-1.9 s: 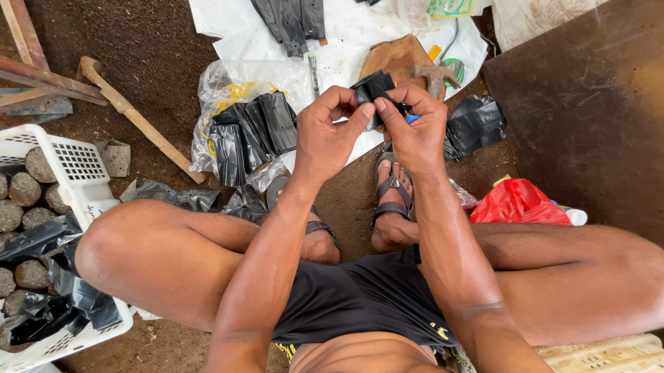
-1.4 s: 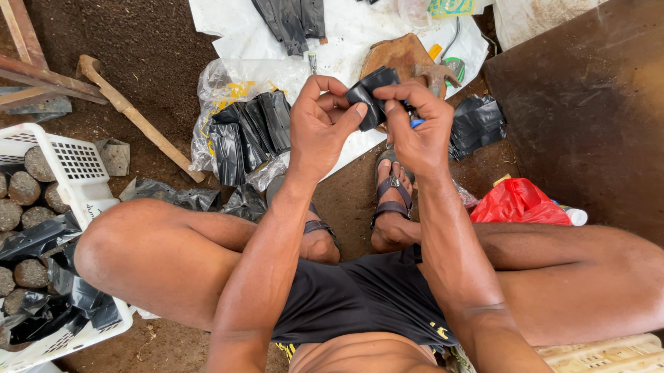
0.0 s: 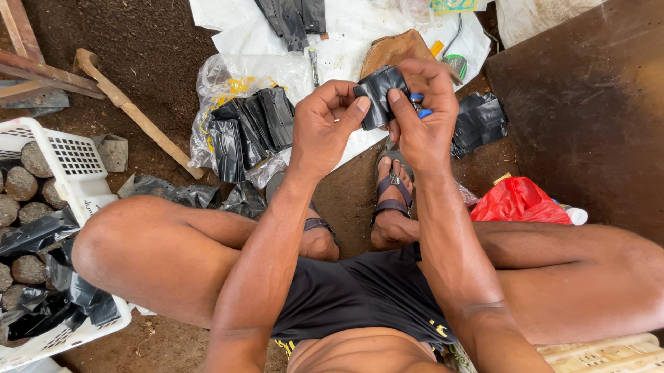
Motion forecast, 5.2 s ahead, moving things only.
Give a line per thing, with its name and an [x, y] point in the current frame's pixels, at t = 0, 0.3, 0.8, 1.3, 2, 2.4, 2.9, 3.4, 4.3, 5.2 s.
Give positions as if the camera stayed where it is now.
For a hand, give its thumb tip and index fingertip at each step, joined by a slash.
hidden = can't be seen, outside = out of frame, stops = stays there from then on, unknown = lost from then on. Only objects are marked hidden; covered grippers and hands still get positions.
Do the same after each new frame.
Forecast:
right hand: [392, 98]/[401, 83] [377, 107]/[385, 104] [367, 132]/[385, 105] [390, 102]/[408, 80] [369, 126]/[385, 105] [385, 90]/[395, 99] [378, 107]/[387, 106] [375, 103]/[385, 105] [383, 103]/[388, 106] [391, 93]/[390, 92]

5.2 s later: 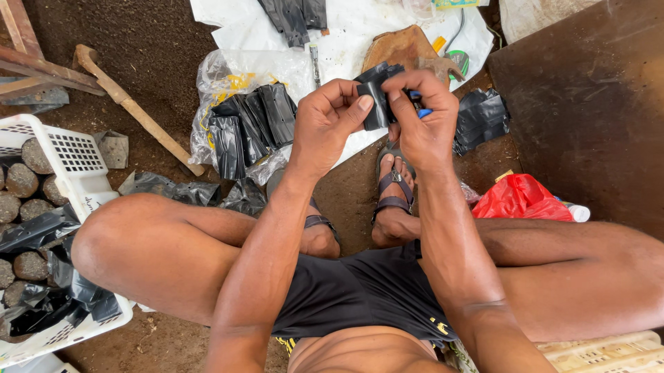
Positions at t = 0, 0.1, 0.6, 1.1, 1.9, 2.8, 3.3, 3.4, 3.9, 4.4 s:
small blue-handled tool: [421, 112] [418, 115] [413, 113] [423, 105] [411, 113] [416, 115] [414, 111] [407, 113] [419, 107] [411, 112]
right hand: [390, 89]/[389, 88] [382, 98]/[382, 94] [372, 119]/[386, 102] [387, 83]/[393, 92] [369, 122]/[384, 102] [381, 96]/[379, 92] [381, 99]/[383, 96] [362, 129]/[381, 103] [382, 88]/[391, 91] [374, 102]/[381, 102]

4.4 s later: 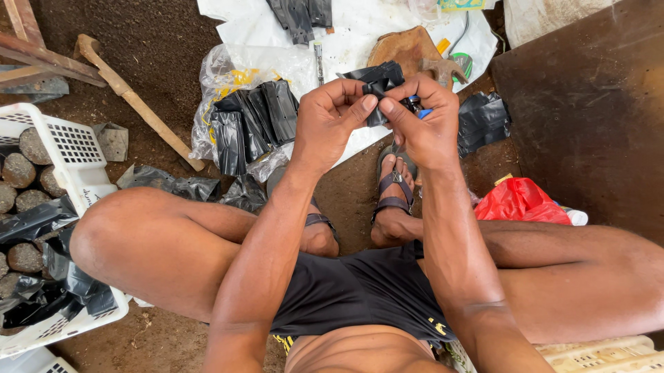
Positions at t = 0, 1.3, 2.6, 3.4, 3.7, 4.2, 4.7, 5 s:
right hand: [383, 101]/[390, 101] [376, 107]/[388, 102] [380, 102]/[392, 99] [390, 89]/[400, 97] [394, 87]/[404, 69] [393, 92]/[393, 100] [386, 91]/[389, 100] [386, 92]/[392, 102]

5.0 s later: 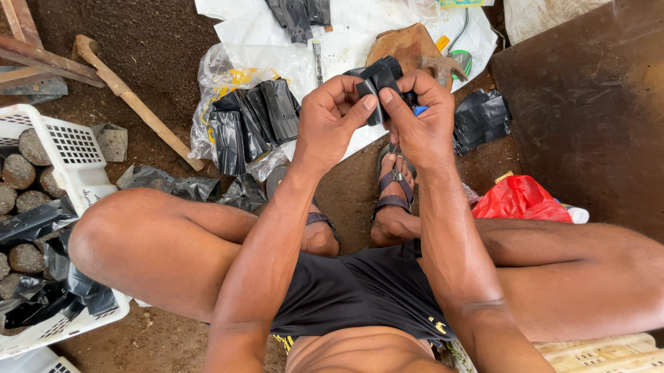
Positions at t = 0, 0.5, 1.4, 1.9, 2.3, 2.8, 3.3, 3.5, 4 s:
left hand: [373, 99]/[372, 92] [368, 97]/[368, 88] [362, 92]/[368, 90] [361, 91]/[367, 89] [361, 90]/[368, 84] [371, 101]/[372, 89] [371, 99]/[370, 81] [365, 101]/[365, 79] [370, 103]/[370, 85]
right hand: [384, 91]/[390, 101] [381, 93]/[393, 90] [399, 90]/[413, 61] [378, 109]/[386, 93] [391, 90]/[387, 94] [387, 89]/[396, 98] [382, 89]/[395, 95] [392, 86]/[405, 73] [382, 95]/[391, 97]

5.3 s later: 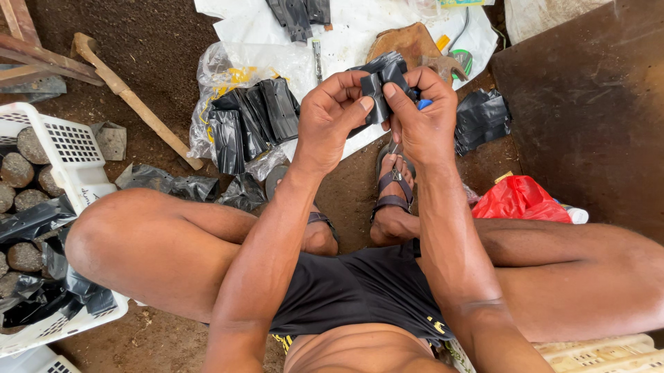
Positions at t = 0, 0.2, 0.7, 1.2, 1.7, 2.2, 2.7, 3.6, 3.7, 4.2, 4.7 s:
right hand: [388, 85]/[396, 96] [385, 88]/[396, 96] [391, 90]/[390, 87] [391, 90]/[391, 100] [376, 107]/[386, 98] [383, 92]/[391, 100] [388, 93]/[398, 101] [384, 91]/[399, 97] [384, 85]/[399, 89] [387, 100]/[392, 96] [391, 89]/[388, 96]

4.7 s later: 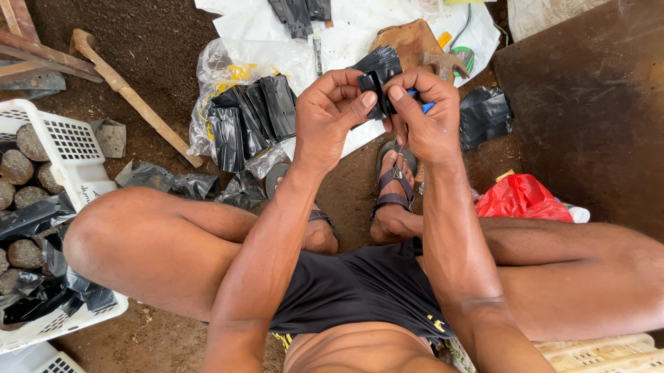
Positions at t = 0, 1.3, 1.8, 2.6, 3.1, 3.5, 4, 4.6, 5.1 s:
stack of black plastic bags: [379, 80] [381, 79] [378, 78] [378, 81] [379, 79] [369, 80] [302, 93] [307, 82] [310, 85]
small blue-handled tool: [424, 107] [424, 105] [423, 105] [424, 103] [417, 107] [415, 104] [386, 139] [362, 128] [374, 116]
left hand: [371, 98]/[366, 79] [372, 97]/[369, 79] [371, 95]/[364, 76] [369, 97]/[365, 83] [326, 76]/[368, 72] [319, 76]/[347, 109] [294, 60]/[316, 41] [313, 69]/[322, 40] [308, 79]/[329, 53]
right hand: [391, 86]/[388, 93] [395, 89]/[409, 71] [387, 91]/[392, 100] [394, 84]/[398, 89] [371, 103]/[387, 90] [386, 91]/[411, 45] [356, 144]/[343, 117] [325, 137]/[343, 83] [343, 113]/[345, 111]

